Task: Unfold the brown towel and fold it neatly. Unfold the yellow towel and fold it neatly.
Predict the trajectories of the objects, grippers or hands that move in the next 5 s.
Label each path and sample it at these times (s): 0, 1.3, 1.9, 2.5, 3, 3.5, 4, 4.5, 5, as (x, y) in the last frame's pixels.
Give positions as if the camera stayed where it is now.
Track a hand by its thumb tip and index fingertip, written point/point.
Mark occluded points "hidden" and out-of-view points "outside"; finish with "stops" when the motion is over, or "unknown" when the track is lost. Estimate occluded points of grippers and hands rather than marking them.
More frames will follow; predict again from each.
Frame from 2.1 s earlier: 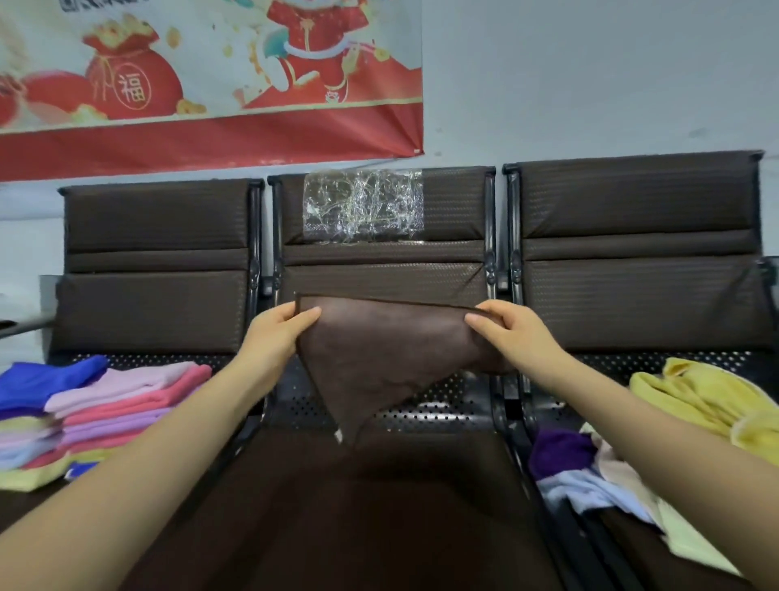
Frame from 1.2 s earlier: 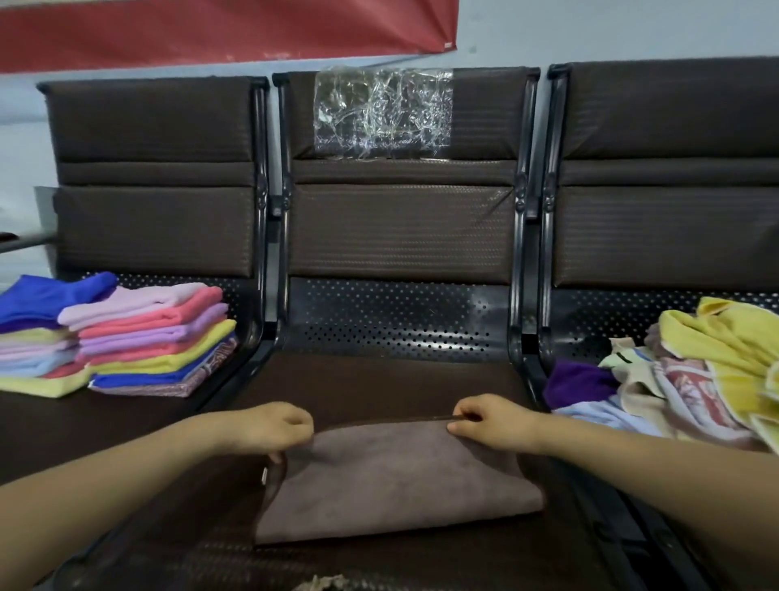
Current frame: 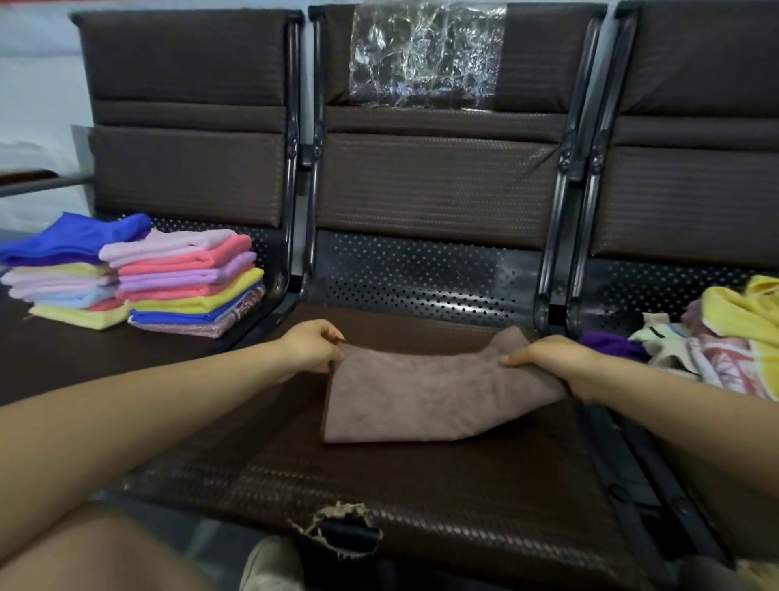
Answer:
brown towel: (428, 392) (428, 379) (275, 348) (135, 359) (118, 358) stops
yellow towel with white trim: (749, 317) (749, 317) (749, 317) (749, 317) (749, 317) (749, 317) outside (683, 195) (417, 325)
left hand: (342, 355)/(343, 344) (414, 359)/(410, 371) (234, 333)/(222, 334) (77, 370)/(81, 368) (307, 294)/(302, 313) (579, 329)/(588, 347) (639, 366)/(650, 378) (544, 181)/(603, 229) (365, 252)/(363, 285)
right hand: (497, 361)/(510, 359) (442, 375)/(442, 382) (293, 347)/(289, 350) (139, 368)/(137, 388) (376, 317)/(368, 332) (729, 308)/(730, 329) outside (757, 61)/(678, 98) (475, 297)/(480, 302)

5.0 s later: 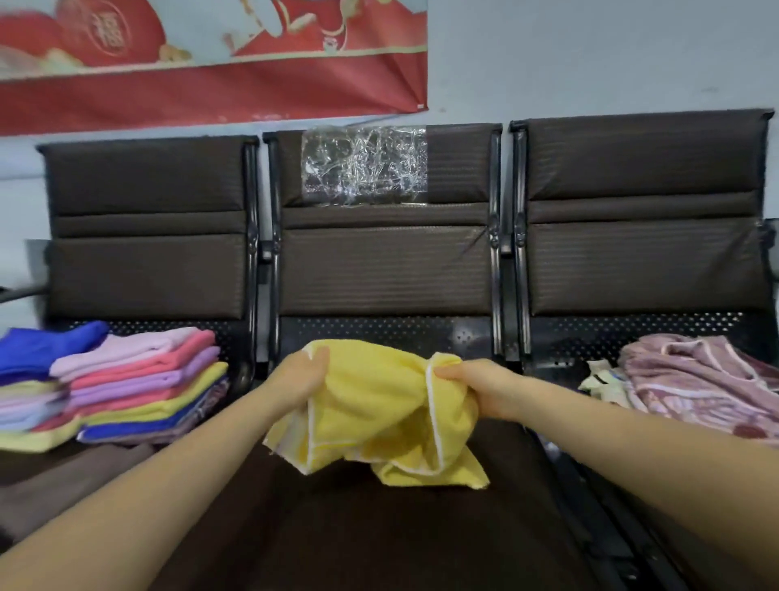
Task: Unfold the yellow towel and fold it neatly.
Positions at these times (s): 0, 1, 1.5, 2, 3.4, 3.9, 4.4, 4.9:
yellow towel with white trim: (380, 408) (382, 447) (387, 399) (407, 528) (401, 491) (406, 521) (411, 503) (397, 452)
left hand: (326, 343)/(327, 373) (354, 456)/(338, 449) unknown
right hand: (430, 372)/(437, 375) (450, 444)/(467, 457) (519, 311)/(522, 313) (502, 467)/(520, 477) (514, 333)/(495, 341) (477, 413)/(492, 412) (468, 422)/(474, 425) (475, 407)/(476, 387)

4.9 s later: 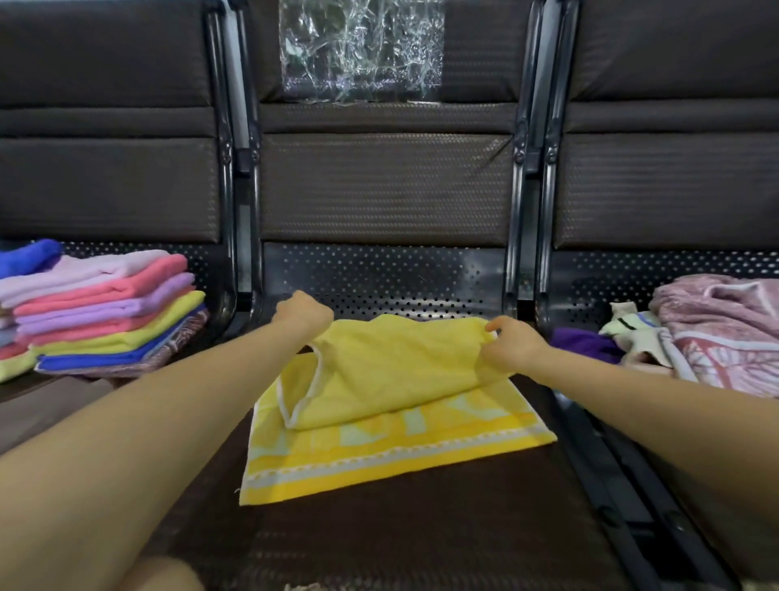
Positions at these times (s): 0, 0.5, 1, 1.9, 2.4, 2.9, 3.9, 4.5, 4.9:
yellow towel with white trim: (392, 396) (392, 390) (425, 446) (447, 456) (477, 447) (483, 448) (457, 425) (391, 270) (378, 215)
left hand: (318, 314)/(304, 307) (386, 466)/(382, 445) (387, 355)/(359, 360) (394, 366)/(384, 383) (432, 372)/(428, 376) (391, 382)/(392, 391) (383, 325)/(384, 328) (237, 180)/(245, 187) outside
right hand: (483, 349)/(485, 326) (471, 442)/(473, 436) (463, 338)/(488, 352) (471, 399)/(478, 399) (486, 390)/(490, 387) (551, 378)/(523, 383) (545, 372)/(545, 385) (535, 148)/(537, 189) outside/(537, 18)

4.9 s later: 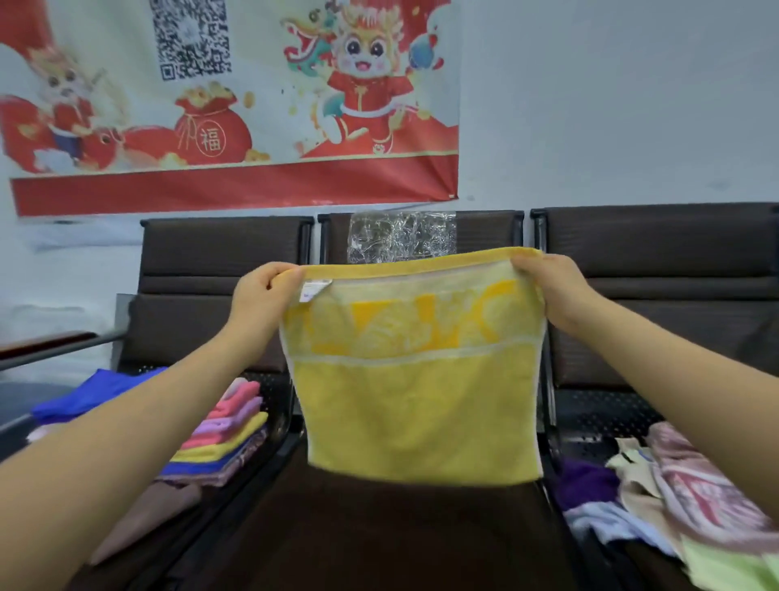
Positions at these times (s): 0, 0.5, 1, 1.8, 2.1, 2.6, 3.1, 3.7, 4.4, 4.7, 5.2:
yellow towel with white trim: (416, 372) (413, 531) (413, 561) (415, 583) (415, 583) (410, 564) (409, 539) (412, 527) (419, 525) (416, 542) (412, 539)
left hand: (299, 269)/(307, 272) (329, 414)/(338, 410) (318, 447)/(328, 436) (423, 541)/(423, 547) (421, 586)/outside outside (385, 544)/(367, 551) (323, 507)/(322, 506) (329, 468)/(323, 470) (330, 507)/(311, 471) (319, 512)/(311, 516)
right hand: (508, 260)/(500, 269) (506, 420)/(512, 424) (502, 454)/(501, 451) (451, 551)/(449, 563) (473, 568)/(478, 576) outside (460, 564)/(474, 563) (515, 510)/(498, 515) (492, 459)/(501, 446) (511, 520)/(541, 536) (504, 518)/(518, 514)

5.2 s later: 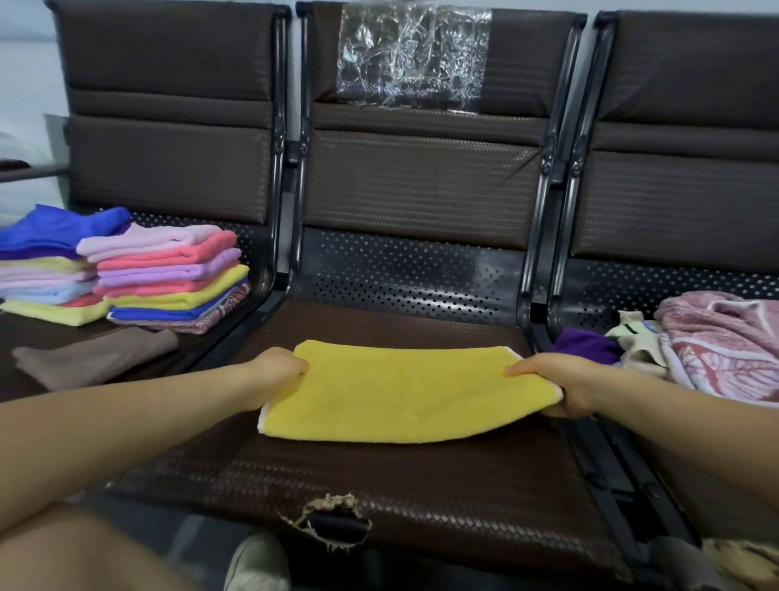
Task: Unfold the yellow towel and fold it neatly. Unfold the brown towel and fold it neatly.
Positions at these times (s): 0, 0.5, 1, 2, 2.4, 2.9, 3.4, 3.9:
yellow towel with white trim: (402, 390) (356, 375) (351, 382) (118, 329) (48, 355) (51, 347) stops
pinkish-brown leaf-patterned towel: (723, 344) (723, 344) (723, 344) (723, 344) (723, 344) (723, 344) (723, 344) (751, 354)
left hand: (305, 362)/(297, 365) (285, 337)/(300, 359) (290, 347)/(296, 365) (128, 282)/(117, 285) (77, 346)/(80, 350) (291, 282)/(296, 305) (613, 327)/(613, 341) (638, 333)/(622, 343)
right hand: (499, 376)/(512, 374) (365, 307)/(367, 313) (411, 352)/(411, 349) (195, 323)/(202, 324) (117, 352)/(132, 364) (365, 294)/(352, 309) (712, 345)/(706, 360) (726, 343)/(759, 346)

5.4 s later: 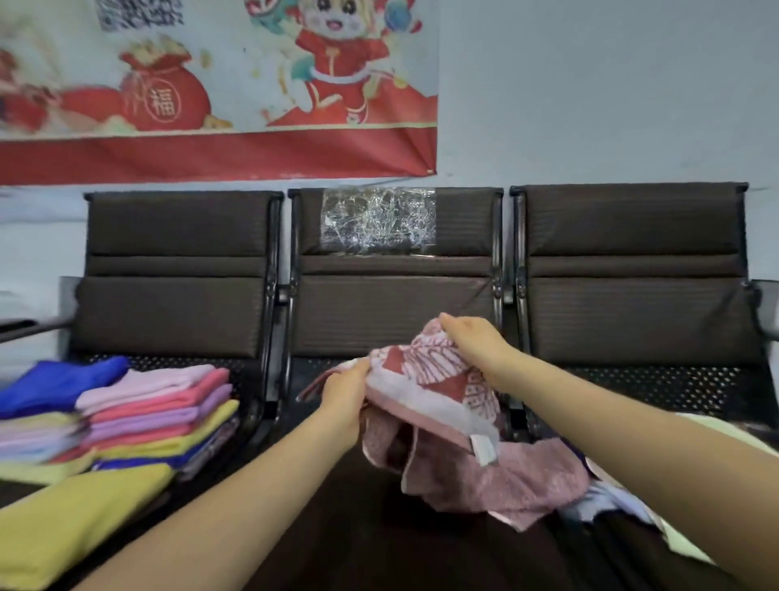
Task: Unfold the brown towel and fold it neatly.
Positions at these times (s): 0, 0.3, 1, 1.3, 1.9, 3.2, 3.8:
pinkish-brown leaf-patterned towel: (448, 426) (441, 511) (434, 540) (444, 536) (395, 529) (412, 510) (413, 501)
left hand: (375, 360)/(380, 369) (344, 468)/(343, 482) (405, 429)/(398, 450) (409, 484)/(404, 490) (358, 433)/(358, 484) (368, 406)/(364, 411) (360, 384)/(362, 389)
right hand: (440, 312)/(434, 341) (441, 487)/(454, 510) (517, 449)/(520, 471) (542, 467)/(571, 473) (469, 391)/(462, 398) (505, 407)/(524, 418) (511, 375)/(509, 380)

